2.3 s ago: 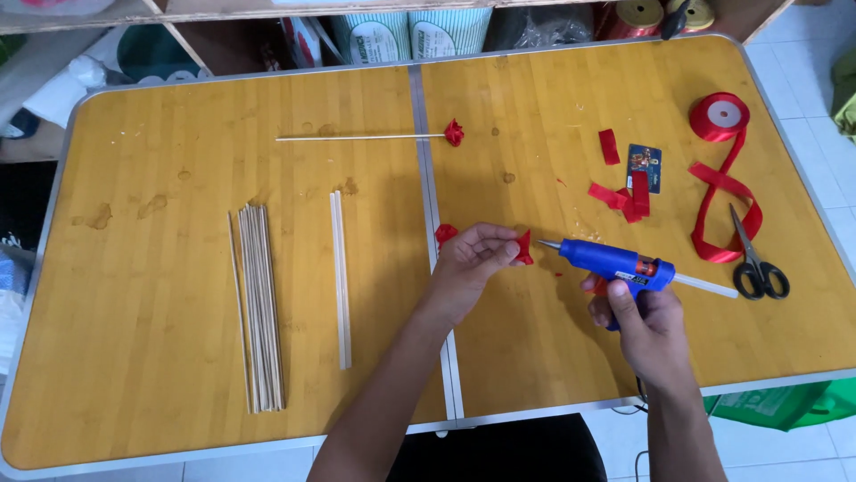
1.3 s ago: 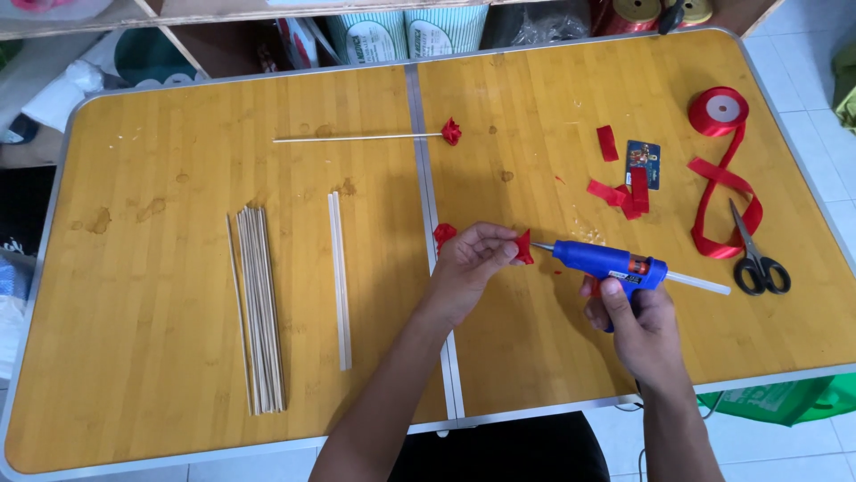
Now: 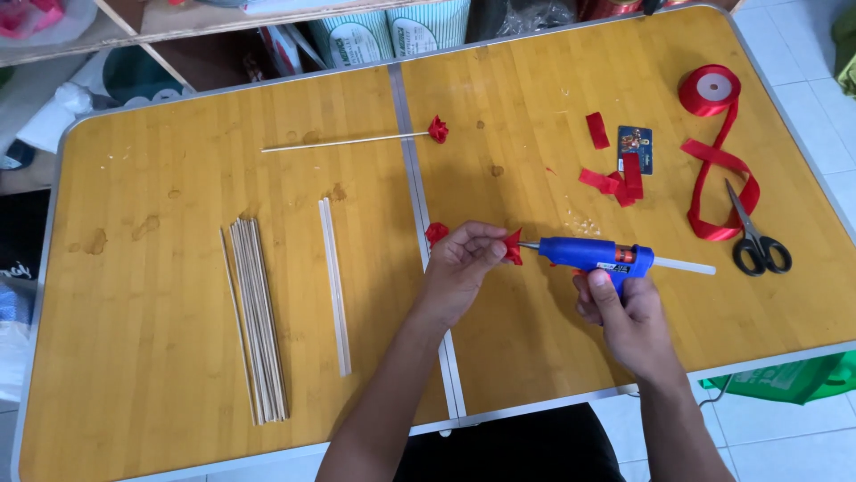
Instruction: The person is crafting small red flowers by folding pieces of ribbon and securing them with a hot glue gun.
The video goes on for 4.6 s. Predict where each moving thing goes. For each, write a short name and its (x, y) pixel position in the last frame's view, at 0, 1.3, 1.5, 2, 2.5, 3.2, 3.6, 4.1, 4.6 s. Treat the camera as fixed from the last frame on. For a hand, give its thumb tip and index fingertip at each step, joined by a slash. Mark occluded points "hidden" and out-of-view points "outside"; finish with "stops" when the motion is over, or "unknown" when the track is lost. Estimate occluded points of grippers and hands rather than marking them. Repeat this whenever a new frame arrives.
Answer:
blue hot glue gun: (598, 257) (656, 227) (599, 209) (580, 205) (581, 199) (592, 195) (594, 240) (569, 242) (567, 239)
folded red ribbon petal: (512, 246) (506, 239) (511, 243) (519, 241) (521, 243) (504, 236) (490, 225) stops
left hand: (504, 247)/(503, 230) (496, 239)/(493, 221) (505, 240)/(500, 224) (514, 247)/(506, 231) (517, 249)/(510, 227) (501, 234)/(492, 223) (488, 224)/(478, 212) (494, 225)/(483, 211) (495, 226)/(486, 208)
right hand: (596, 271)/(584, 290) (633, 251)/(612, 257) (539, 250)/(558, 238) (516, 245)/(530, 234) (522, 239)/(539, 226) (550, 231)/(562, 221) (603, 250)/(569, 252) (580, 251)/(547, 265) (575, 252)/(552, 277)

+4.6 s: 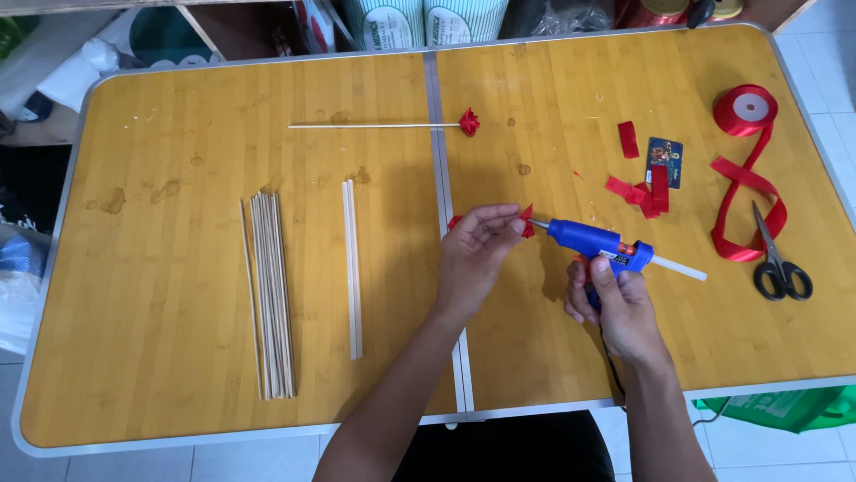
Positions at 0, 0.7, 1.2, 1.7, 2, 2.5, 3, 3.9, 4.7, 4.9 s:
blue hot glue gun: (598, 244) (607, 242) (659, 266) (668, 269) stops
folded red ribbon petal: (526, 222) (527, 222) (530, 228) (545, 251) (547, 255) (546, 256) (544, 256) (533, 247) (499, 214) (501, 215)
left hand: (527, 224)/(517, 205) (524, 224)/(516, 206) (522, 228)/(523, 213) (542, 250)/(540, 226) (546, 255)/(543, 232) (546, 251)/(542, 232) (542, 248)/(539, 231) (536, 246)/(529, 224) (503, 219)/(474, 220) (507, 222)/(483, 217)
right hand: (602, 258)/(575, 281) (607, 255)/(575, 274) (660, 275)/(665, 304) (564, 256)/(568, 234) (556, 245)/(557, 236) (563, 249)/(551, 246) (565, 249)/(548, 250) (566, 241)/(552, 233) (509, 221)/(508, 209) (508, 216)/(508, 209)

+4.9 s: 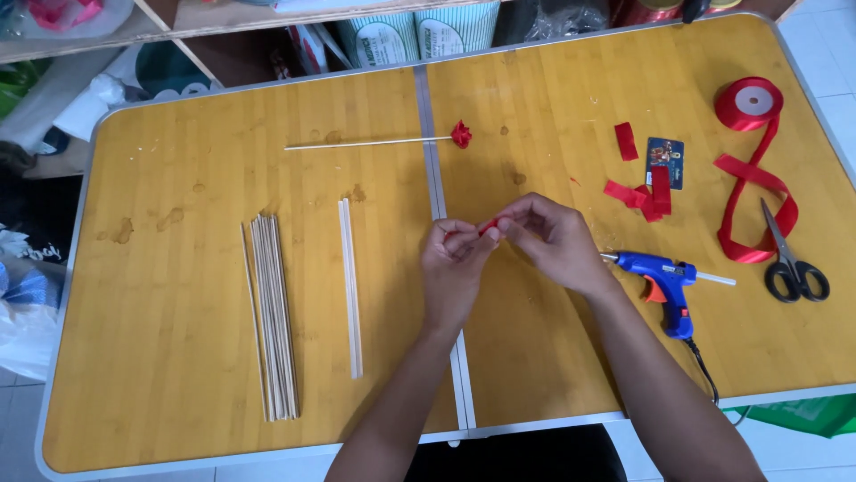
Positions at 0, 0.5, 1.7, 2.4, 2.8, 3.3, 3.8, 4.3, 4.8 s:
folded red ribbon petal: (490, 226) (502, 216) (497, 221) (500, 218) (491, 219) (512, 204) stops
left hand: (496, 232)/(473, 228) (503, 233)/(479, 214) (504, 236)/(485, 223) (502, 233)/(477, 220) (476, 220)/(478, 203) (452, 222)/(463, 232) (470, 236)/(475, 234) (458, 246)/(455, 251) (458, 260)/(460, 263)
right hand: (496, 227)/(496, 220) (515, 210)/(513, 206) (505, 220)/(506, 223) (506, 216)/(506, 217) (500, 221)/(504, 221) (523, 208)/(521, 208) stops

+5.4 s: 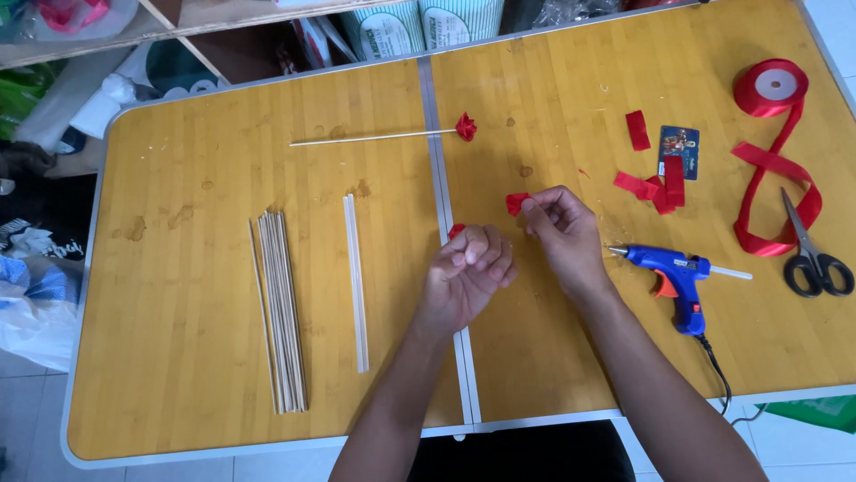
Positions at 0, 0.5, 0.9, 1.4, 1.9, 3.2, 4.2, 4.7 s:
folded red ribbon petal: (516, 202) (521, 200) (523, 200) (518, 201) (504, 215) (463, 259) stops
left hand: (469, 262)/(469, 263) (466, 237)/(467, 230) (385, 213)/(374, 222) (401, 200)/(395, 184) (509, 230)/(481, 207) (454, 279)/(442, 261) (447, 250)/(447, 238) (442, 242)/(448, 231)
right hand: (526, 203)/(527, 205) (533, 202)/(533, 202) (534, 201)/(536, 200) (530, 202)/(529, 201) (512, 214)/(513, 214) (478, 273)/(480, 263) (480, 267)/(482, 255) (482, 257)/(475, 241)

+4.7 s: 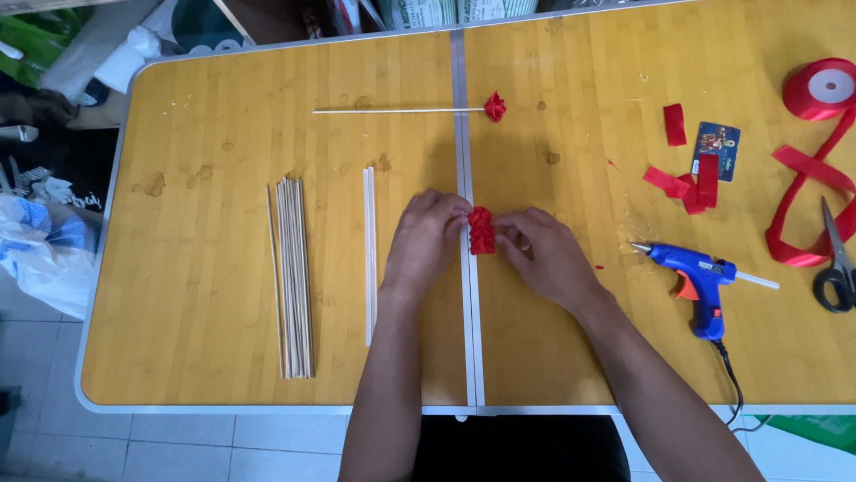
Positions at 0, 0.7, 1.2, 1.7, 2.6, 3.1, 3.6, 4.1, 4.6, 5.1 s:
short red ribbon strip: (708, 179) (708, 179) (708, 179) (705, 171) (726, 151) (722, 151) (631, 177) (495, 209) (505, 212) (515, 205)
left hand: (462, 223)/(469, 213) (460, 219)/(467, 206) (463, 199)/(463, 192) (465, 200)/(462, 189) (470, 205)/(467, 191) (472, 206)/(468, 193) (535, 242)/(544, 214) (501, 204)/(500, 196) (514, 212)/(511, 198) (532, 225)/(515, 190)
right hand: (500, 242)/(495, 225) (502, 237)/(492, 216) (627, 186)/(622, 173) (699, 181)/(717, 185) (722, 166)/(735, 170) (723, 165)/(724, 179) (631, 207)/(636, 179) (529, 231)/(532, 199) (521, 234)/(517, 222) (524, 226)/(527, 216)

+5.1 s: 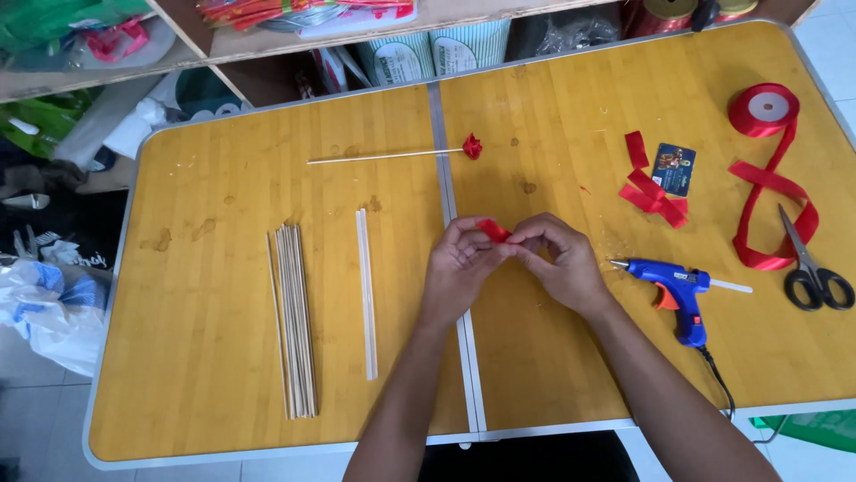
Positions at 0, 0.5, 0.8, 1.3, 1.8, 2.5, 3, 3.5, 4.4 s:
blue hot glue gun: (674, 281) (674, 281) (674, 281) (674, 281) (674, 281) (674, 281) (673, 278) (724, 249) (607, 259)
left hand: (512, 248)/(494, 218) (497, 239)/(480, 222) (498, 240)/(484, 225) (508, 247)/(492, 227) (502, 242)/(491, 228) (490, 233)/(477, 228) (488, 236)/(477, 230) (503, 243)/(487, 237) (516, 253)/(495, 243)
right hand: (506, 249)/(507, 241) (505, 251)/(508, 229) (503, 250)/(508, 233) (512, 244)/(516, 236) (512, 245)/(517, 235) (613, 264)/(612, 249) (668, 306)/(697, 301) (720, 289)/(722, 280) (610, 278)/(601, 268)

